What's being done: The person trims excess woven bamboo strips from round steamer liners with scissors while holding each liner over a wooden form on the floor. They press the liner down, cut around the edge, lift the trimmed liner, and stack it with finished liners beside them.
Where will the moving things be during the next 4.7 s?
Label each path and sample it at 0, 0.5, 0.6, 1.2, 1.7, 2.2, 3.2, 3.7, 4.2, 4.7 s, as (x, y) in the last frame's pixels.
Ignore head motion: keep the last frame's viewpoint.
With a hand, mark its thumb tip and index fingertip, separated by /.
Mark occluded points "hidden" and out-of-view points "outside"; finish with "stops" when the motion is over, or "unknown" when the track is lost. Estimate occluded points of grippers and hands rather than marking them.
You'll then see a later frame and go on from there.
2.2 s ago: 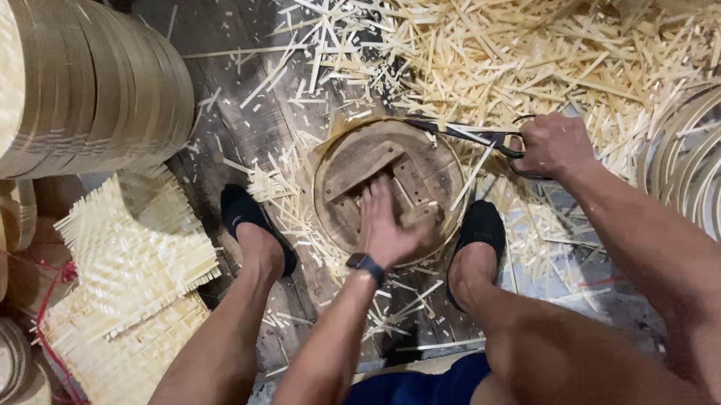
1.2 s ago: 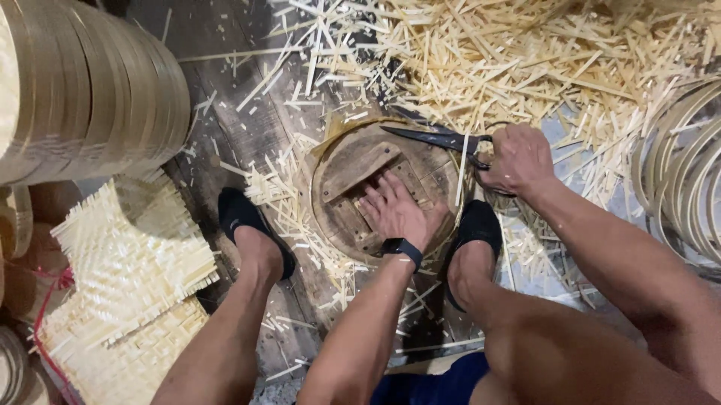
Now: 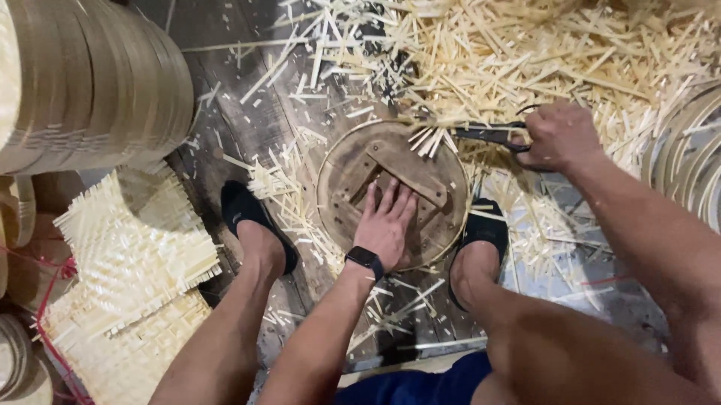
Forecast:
large black scissors: (496, 135) (497, 116) (477, 130) (525, 100) (529, 94) stops
round wooden form: (393, 195) (390, 204) (393, 205) (392, 207) (395, 207) (389, 207) (391, 168) (393, 159) (453, 195) (431, 166)
round woven bamboo liner: (393, 195) (390, 204) (393, 205) (392, 207) (395, 207) (389, 207) (391, 168) (368, 152) (450, 183) (267, 112)
left hand: (405, 245)/(413, 191) (389, 242)/(413, 210) (388, 245)/(416, 216) (391, 145)/(388, 131) (414, 137)/(398, 137) (330, 172)/(326, 171) (374, 246)/(372, 250) (357, 224)/(329, 218) (494, 277)/(470, 209) (148, 108)/(168, 130)
right hand: (516, 158)/(539, 134) (517, 132)/(551, 133) (500, 148)/(536, 135) (537, 140)/(570, 108) (455, 184)/(464, 189) (459, 207)/(466, 207) (465, 188)/(473, 187) (415, 115)/(384, 119) (522, 152)/(477, 149) (489, 153)/(453, 162)

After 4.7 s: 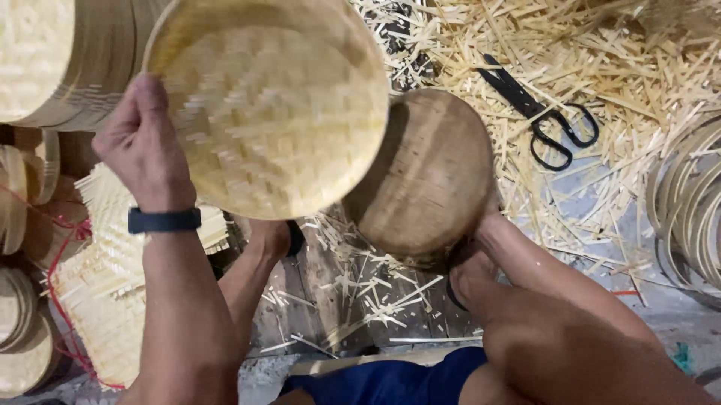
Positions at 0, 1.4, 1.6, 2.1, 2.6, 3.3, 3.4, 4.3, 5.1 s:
round wooden form: (419, 172) (370, 171) (370, 171) (370, 171) (370, 171) (370, 171) (370, 171) (370, 171) hidden
round woven bamboo liner: (266, 104) outside outside outside stops
woven bamboo mat: (130, 225) (130, 225) (130, 225) (130, 225) (114, 257) (368, 174) (378, 168) (410, 177) (367, 145)
left hand: (152, 87)/(168, 111) outside (2, 118)/outside (87, 157)/(45, 127) (149, 267)/(144, 272) (406, 259)/(395, 225) (323, 201)/(274, 194) (401, 247)/(406, 241) (306, 174)/(292, 170)
right hand: (475, 164)/(441, 172) (475, 196)/(465, 204) (474, 195)/(465, 204) (475, 190)/(468, 203) (474, 188)/(468, 202) (457, 157)/(465, 155) (464, 156)/(470, 154) (374, 207)/(363, 171) (715, 198)/outside

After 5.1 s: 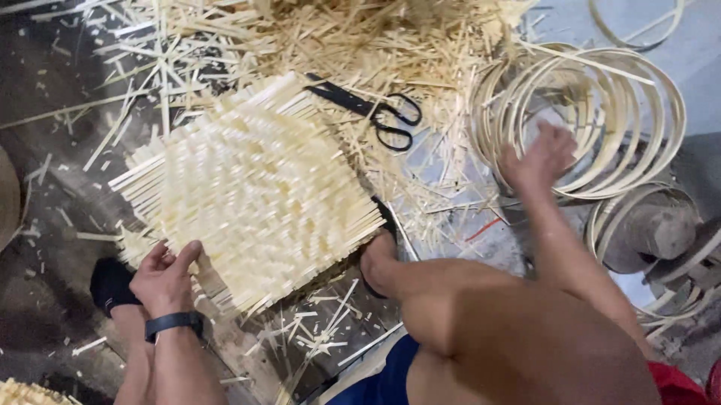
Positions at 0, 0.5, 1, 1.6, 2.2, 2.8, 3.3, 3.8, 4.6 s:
woven bamboo mat: (250, 194) (257, 193) (257, 193) (257, 193) (257, 193) (257, 193) (257, 193) (254, 172) (259, 197)
bamboo hoop: hidden (696, 59) (255, 137) (250, 200) (247, 198) (255, 195) (261, 197) (254, 171) (260, 199)
left hand: (192, 244)/(174, 247) (170, 228)/(81, 238) (49, 203)/(102, 187) (99, 221)/(126, 241) (171, 244)/(158, 237) (186, 239)/(179, 240) (191, 242)/(186, 243) (189, 114)/(195, 119) (180, 159)/(191, 178)
right hand: (506, 149)/(533, 124) (643, 152)/(633, 136) outside/(377, 19) (315, 101)/(335, 132) (310, 153)/(297, 128) (318, 150)/(320, 139) (323, 156)/(326, 145) (275, 272)/(242, 234) (312, 88)/(302, 94)

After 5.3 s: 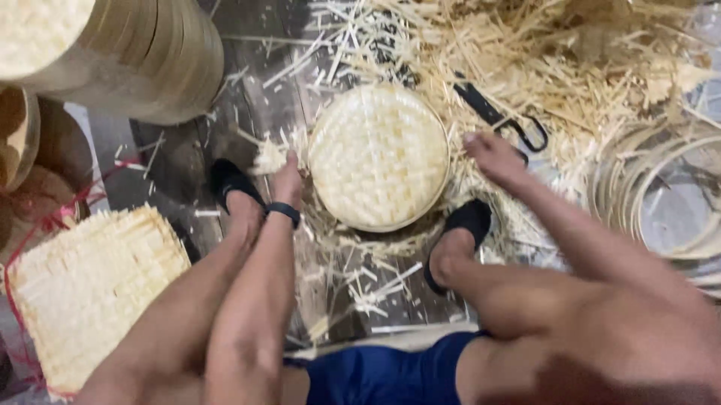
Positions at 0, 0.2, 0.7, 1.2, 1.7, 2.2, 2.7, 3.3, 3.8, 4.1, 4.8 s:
large black scissors: (498, 121) (498, 121) (498, 121) (498, 121) (491, 122) (485, 155) (448, 135) (430, 127) (429, 124) (440, 131) (425, 127)
round wooden form: hidden hidden (381, 164) (383, 180) (380, 171) (368, 168) stops
woven bamboo mat: (379, 156) (374, 159) (384, 157) (390, 170) (386, 160) (370, 159) stops
bamboo hoop: (379, 159) (374, 160) (384, 157) (389, 171) (386, 160) (370, 159) stops
left hand: (291, 152)/(296, 162) (293, 159)/(311, 161) (322, 154)/(319, 158) (398, 133)/(386, 115) (395, 132)/(337, 130) (408, 173)/(386, 136) (409, 182)/(393, 137) (403, 203)/(407, 155) (383, 216)/(412, 168) (416, 199)/(391, 152) (415, 194)/(374, 152)
right hand: (465, 138)/(466, 143) (449, 126)/(429, 142) (441, 145)/(448, 138) (428, 158)/(443, 162) (493, 156)/(524, 129) (486, 175)/(502, 162) (466, 151)/(484, 141) (440, 149)/(470, 134) (449, 141)/(461, 123) (455, 153)/(477, 132) (439, 146)/(470, 135)

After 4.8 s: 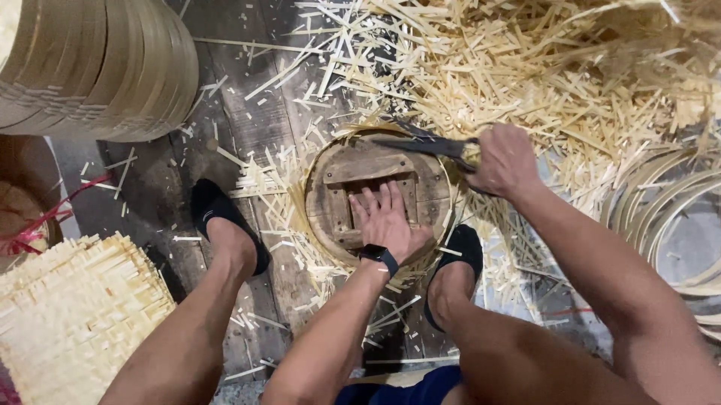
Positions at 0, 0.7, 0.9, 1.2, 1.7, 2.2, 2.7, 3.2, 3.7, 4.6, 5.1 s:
large black scissors: (445, 147) (475, 148) (471, 157) (470, 153) (470, 153) (476, 153) (476, 160) (474, 158) (475, 163) (485, 147) (531, 146)
left hand: (429, 227)/(386, 178) (390, 234)/(401, 192) (428, 198)/(368, 170) (423, 207)/(367, 166) (417, 233)/(389, 170) (402, 252)/(411, 187) (419, 247)/(401, 187) (426, 243)/(397, 190) (411, 264)/(407, 206) (372, 253)/(396, 228) (407, 141)/(400, 142)
right hand: (460, 169)/(497, 158) (498, 163)/(514, 163) (484, 169)/(512, 152) (503, 169)/(511, 164) (498, 170)/(515, 168) (501, 180)/(515, 161) (502, 179)/(522, 169) (500, 184)/(517, 164) (497, 186)/(514, 177) (509, 168)/(526, 161) (453, 204)/(455, 204)

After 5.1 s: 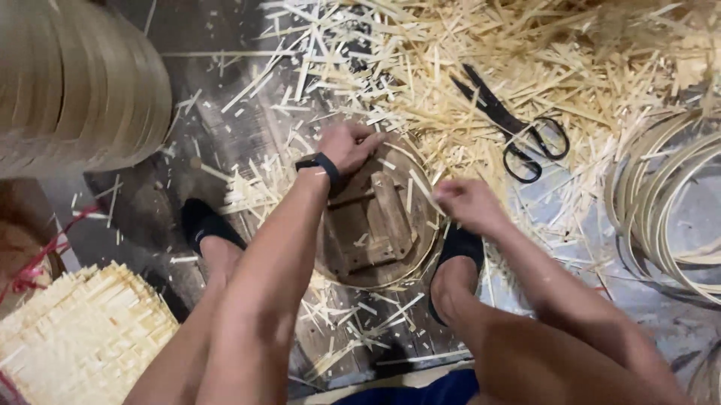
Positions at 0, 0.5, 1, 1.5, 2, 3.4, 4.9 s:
round wooden form: (366, 211) (367, 212) (361, 210) (362, 202) (359, 174) (421, 199) (421, 199)
woven bamboo mat: (366, 211) (367, 212) (361, 209) (363, 200) (360, 172) (327, 169) outside
bamboo hoop: (366, 211) (367, 212) (361, 209) (363, 200) (360, 172) (327, 167) outside
left hand: (380, 137)/(374, 138) (385, 139)/(370, 140) (295, 181)/(290, 182) (308, 240)/(307, 243) (351, 246)/(339, 254) (213, 149)/(228, 184) outside
right hand: (438, 194)/(441, 193) (433, 191)/(436, 191) (444, 207)/(450, 197) (436, 210)/(440, 206) (428, 197)/(437, 198) (466, 192)/(423, 204) (446, 200)/(436, 213)

